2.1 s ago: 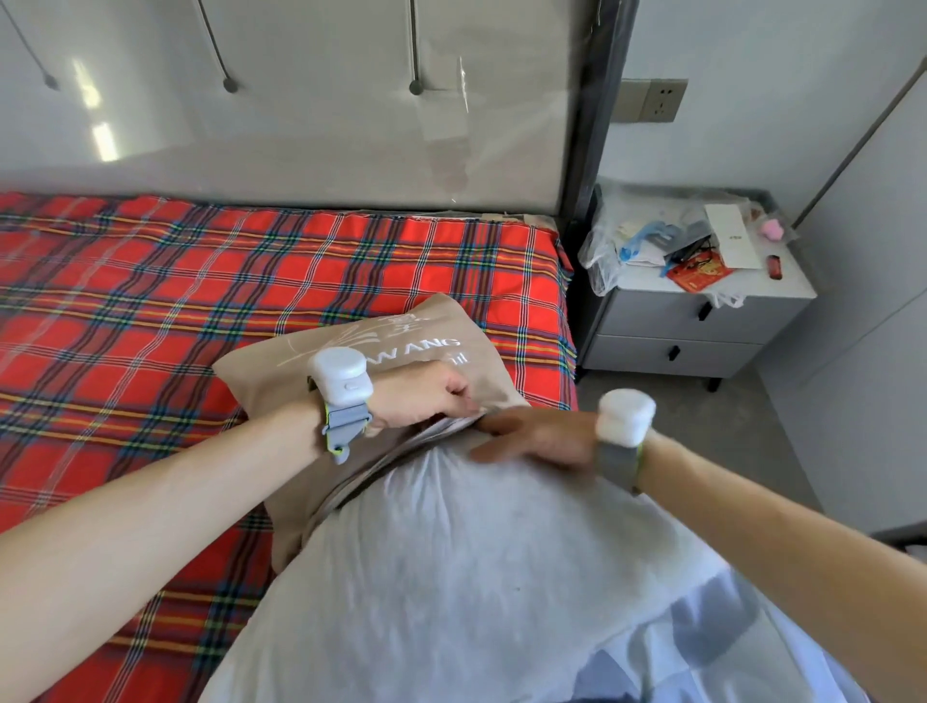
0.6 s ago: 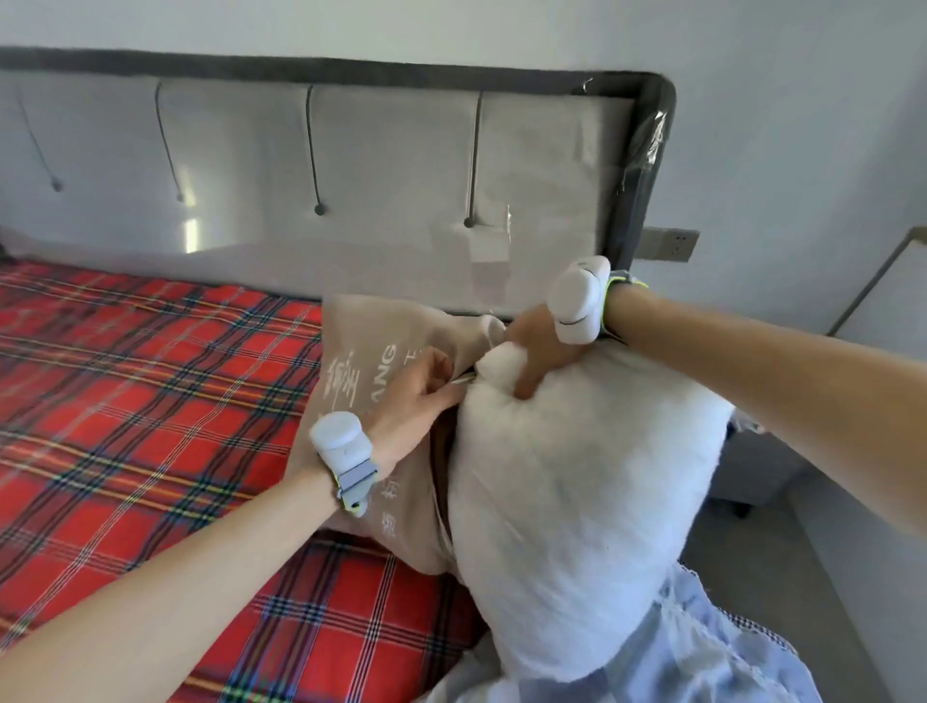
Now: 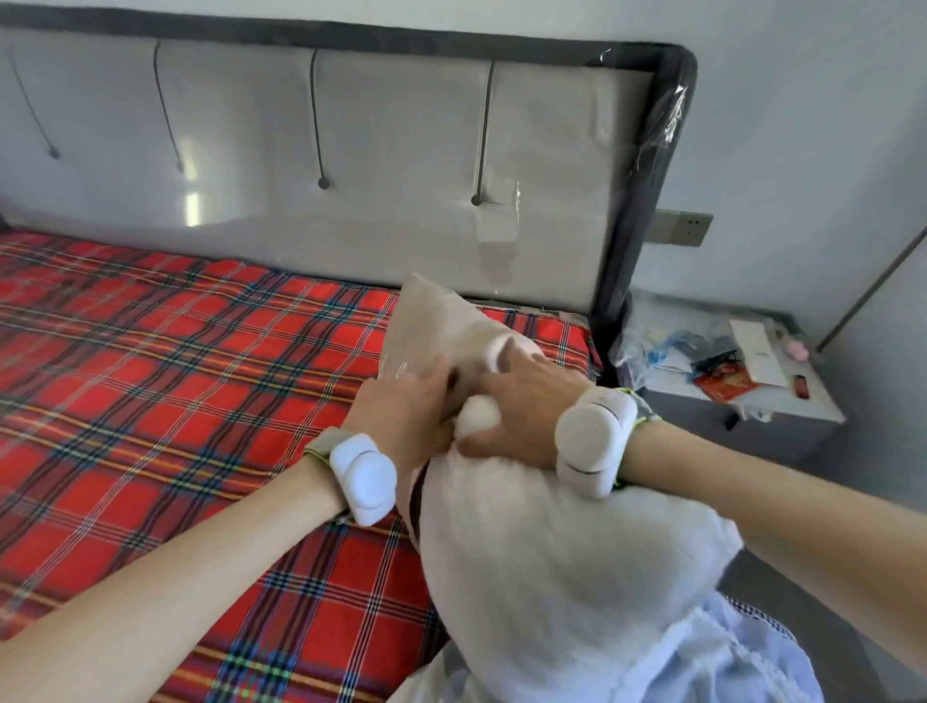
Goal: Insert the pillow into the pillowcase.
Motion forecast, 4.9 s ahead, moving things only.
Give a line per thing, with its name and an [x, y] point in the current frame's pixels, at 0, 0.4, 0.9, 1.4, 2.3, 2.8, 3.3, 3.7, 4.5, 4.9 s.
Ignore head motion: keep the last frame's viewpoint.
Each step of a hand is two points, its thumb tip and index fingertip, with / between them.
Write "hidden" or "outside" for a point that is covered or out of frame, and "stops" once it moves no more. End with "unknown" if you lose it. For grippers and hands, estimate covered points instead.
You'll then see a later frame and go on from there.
white pillow insert: [558, 551] [561, 562] [490, 576] [512, 557] [471, 580] [436, 619] [425, 620] [392, 585] [518, 647] [507, 668]
beige printed pillowcase: [442, 362] [448, 352] [431, 358] [429, 356] [400, 365] [385, 385] [385, 392] [351, 364] [463, 445] [460, 445]
left hand: [447, 409]/[445, 373] [474, 385]/[468, 357] [425, 410]/[477, 370] [445, 415]/[457, 377] [422, 422]/[438, 409] [434, 460]/[426, 452] [447, 485]/[433, 482] [406, 424]/[393, 422] [432, 518]/[434, 490] [475, 508]/[467, 500]
right hand: [461, 425]/[469, 384] [458, 449]/[466, 419] [414, 478]/[421, 434] [436, 473]/[448, 450] [449, 485]/[445, 450] [428, 538]/[427, 473] [407, 499]/[416, 493] [443, 434]/[447, 413] [454, 504]/[456, 488] [492, 533]/[492, 525]

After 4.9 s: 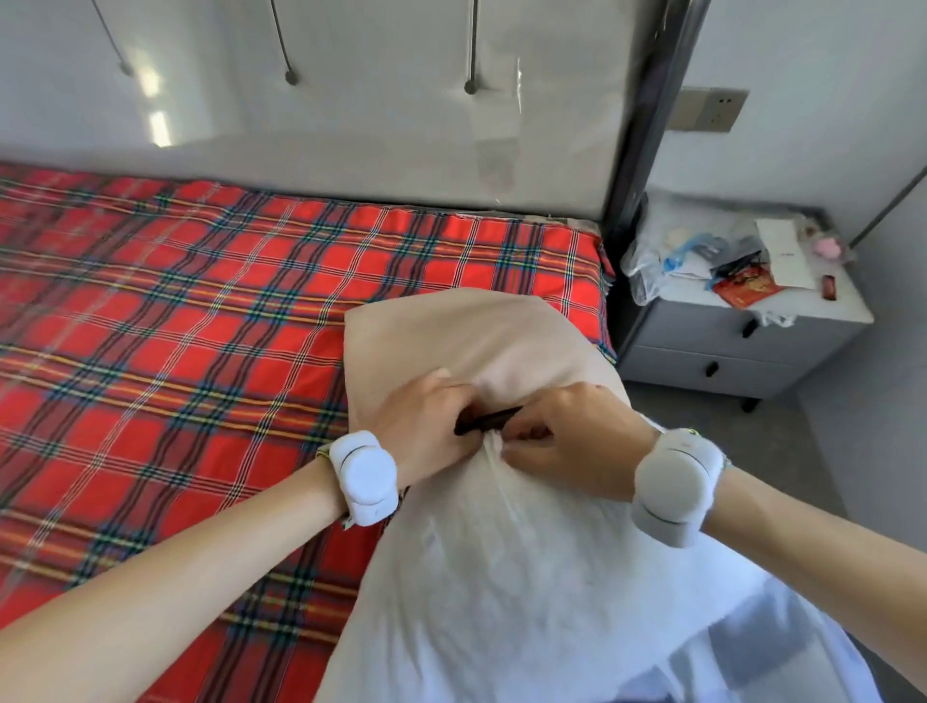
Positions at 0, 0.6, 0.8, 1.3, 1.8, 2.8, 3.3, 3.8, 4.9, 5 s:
white pillow insert: [521, 580] [514, 578] [512, 577] [512, 576] [519, 579] [503, 586] [493, 586] [476, 586] [613, 374] [614, 397]
beige printed pillowcase: [463, 362] [470, 372] [463, 376] [457, 370] [460, 369] [455, 378] [459, 388] [467, 379] [440, 202] [434, 231]
left hand: [483, 427]/[474, 419] [480, 468]/[479, 458] [472, 472]/[470, 458] [552, 418]/[548, 408] [581, 410]/[572, 411] [521, 418]/[521, 419] [532, 434]/[525, 431] [531, 446]/[527, 445] [491, 255]/[465, 250] [501, 310]/[474, 280]

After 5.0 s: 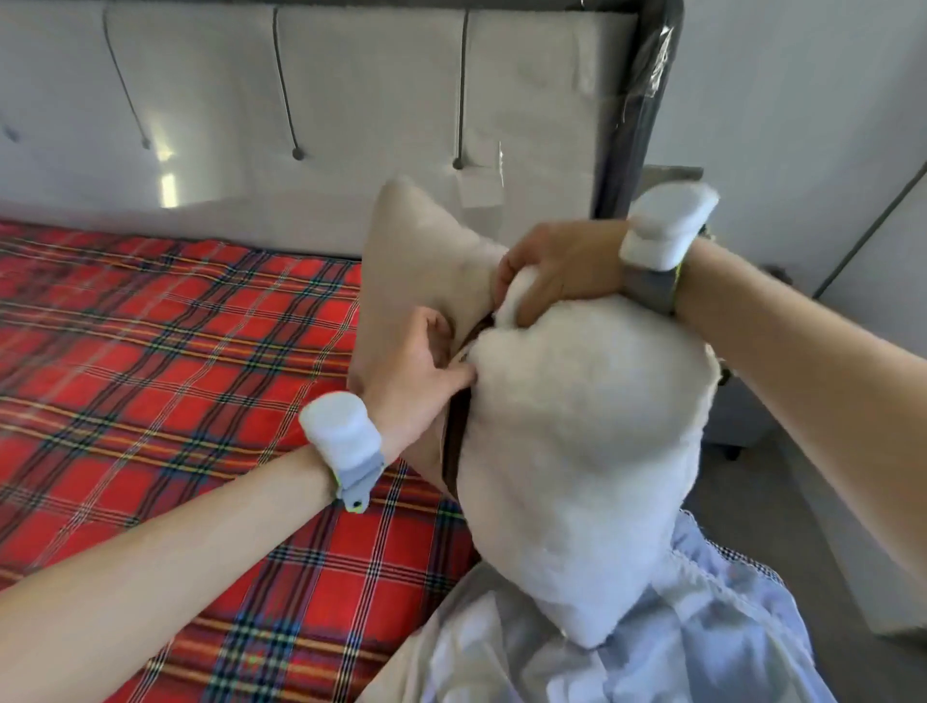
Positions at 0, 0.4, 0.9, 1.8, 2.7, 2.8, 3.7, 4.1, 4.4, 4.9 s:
white pillow insert: [579, 442] [540, 461] [526, 502] [507, 500] [466, 507] [433, 479] [555, 558] [554, 567] [554, 563] [563, 556]
beige printed pillowcase: [420, 297] [414, 321] [436, 318] [436, 324] [493, 316] [499, 295] [450, 401] [444, 410] stops
left hand: [479, 365]/[455, 338] [445, 343]/[451, 306] [444, 359]/[460, 341] [440, 373]/[445, 366] [473, 332]/[485, 328] [467, 295]/[475, 290] [442, 490]/[441, 492] [482, 492]/[461, 480] [465, 480]/[447, 478] [462, 502]/[449, 505]
right hand: [512, 328]/[500, 314] [491, 373]/[512, 375] [464, 456]/[454, 402] [474, 443]/[465, 412] [541, 400]/[549, 419] [537, 350]/[531, 359] [453, 517]/[456, 503] [475, 526]/[475, 523] [469, 527]/[477, 517] [493, 510]/[476, 480]

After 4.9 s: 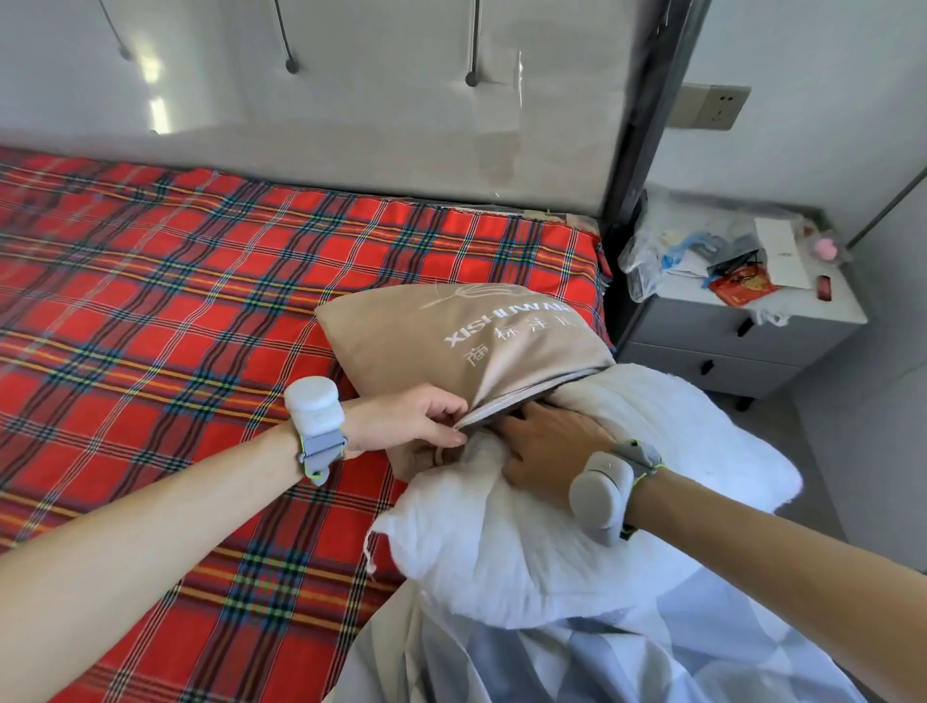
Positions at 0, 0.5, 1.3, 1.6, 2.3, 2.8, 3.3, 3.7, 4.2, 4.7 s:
white pillow insert: [572, 500] [555, 512] [547, 511] [546, 517] [550, 518] [544, 524] [515, 528] [513, 527] [498, 522] [608, 326]
beige printed pillowcase: [456, 355] [448, 358] [441, 359] [442, 367] [436, 363] [444, 365] [454, 370] [452, 364] [449, 355] [461, 171]
left hand: [470, 445]/[456, 447] [463, 461]/[440, 454] [513, 388]/[511, 384] [537, 384]/[532, 381] [531, 391]/[518, 385] [581, 347]/[589, 342] [579, 367]/[578, 359] unknown
right hand: [501, 453]/[485, 422] [483, 445]/[483, 442] [546, 417]/[522, 397] [522, 435]/[518, 398] [594, 374]/[586, 364] [603, 400]/[600, 396] [551, 429]/[547, 416] [560, 409]/[545, 401] [570, 430]/[579, 431] [557, 246]/[574, 211]

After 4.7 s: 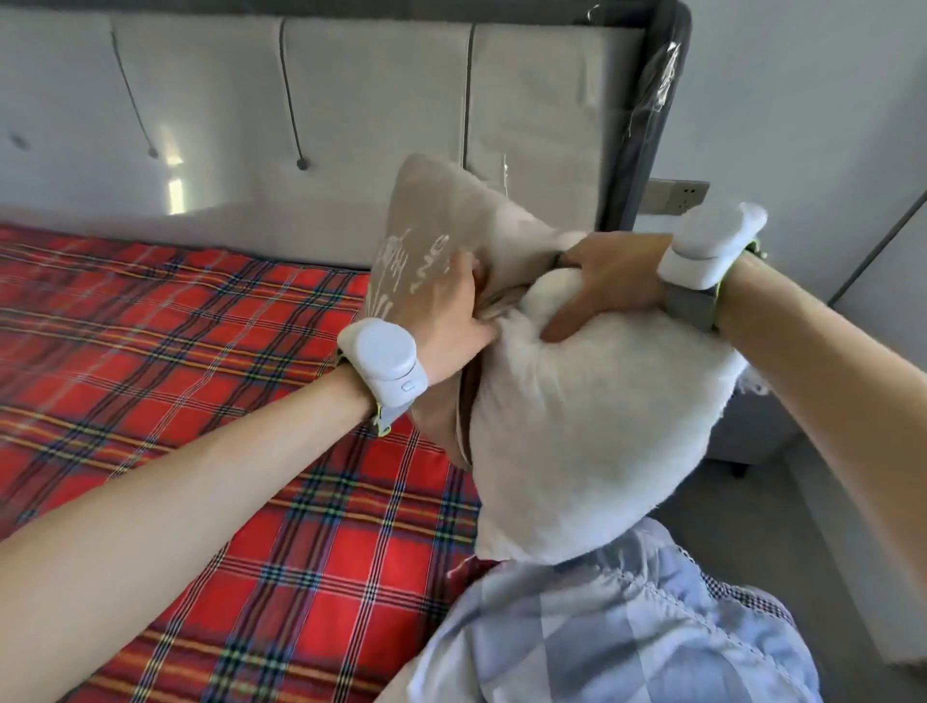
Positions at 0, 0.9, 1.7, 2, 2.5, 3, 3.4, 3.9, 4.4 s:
white pillow insert: [587, 413] [543, 508] [555, 513] [547, 536] [539, 550] [517, 548] [500, 553] [475, 561] [479, 572]
beige printed pillowcase: [449, 275] [439, 339] [443, 354] [430, 360] [416, 364] [402, 396] [390, 402] [375, 389] [377, 397]
left hand: [495, 315]/[475, 276] [473, 415]/[496, 368] [491, 460]/[511, 430] [488, 477]/[493, 433] [514, 434]/[511, 424] [492, 453]/[494, 446] [500, 446]/[488, 444] [504, 453]/[489, 446] [498, 463]/[482, 462]
right hand: [536, 342]/[551, 308] [492, 502]/[487, 454] [495, 496]/[490, 424] [518, 460]/[506, 452] [541, 483]/[543, 441] [525, 489]/[515, 452] [510, 494]/[482, 465] [470, 503]/[473, 497] [492, 522]/[475, 469]

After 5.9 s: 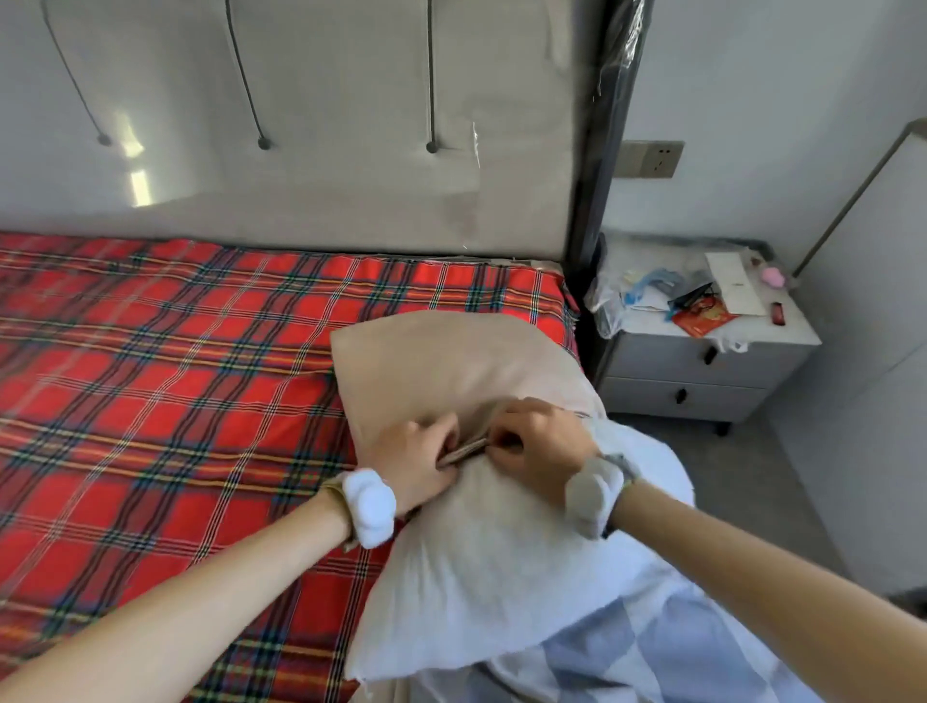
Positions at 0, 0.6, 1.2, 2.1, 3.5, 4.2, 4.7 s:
white pillow insert: [507, 551] [502, 548] [499, 555] [496, 566] [475, 569] [471, 572] [536, 368]
beige printed pillowcase: [449, 384] [446, 389] [445, 395] [448, 394] [447, 396] [447, 390] [422, 206]
left hand: [453, 459]/[447, 436] [494, 427]/[489, 427] [501, 459]/[480, 481] [546, 420]/[535, 426] [571, 420]/[563, 419] [554, 438]/[569, 420] [485, 244]/[457, 236]
right hand: [493, 440]/[492, 441] [501, 500]/[489, 437] unknown

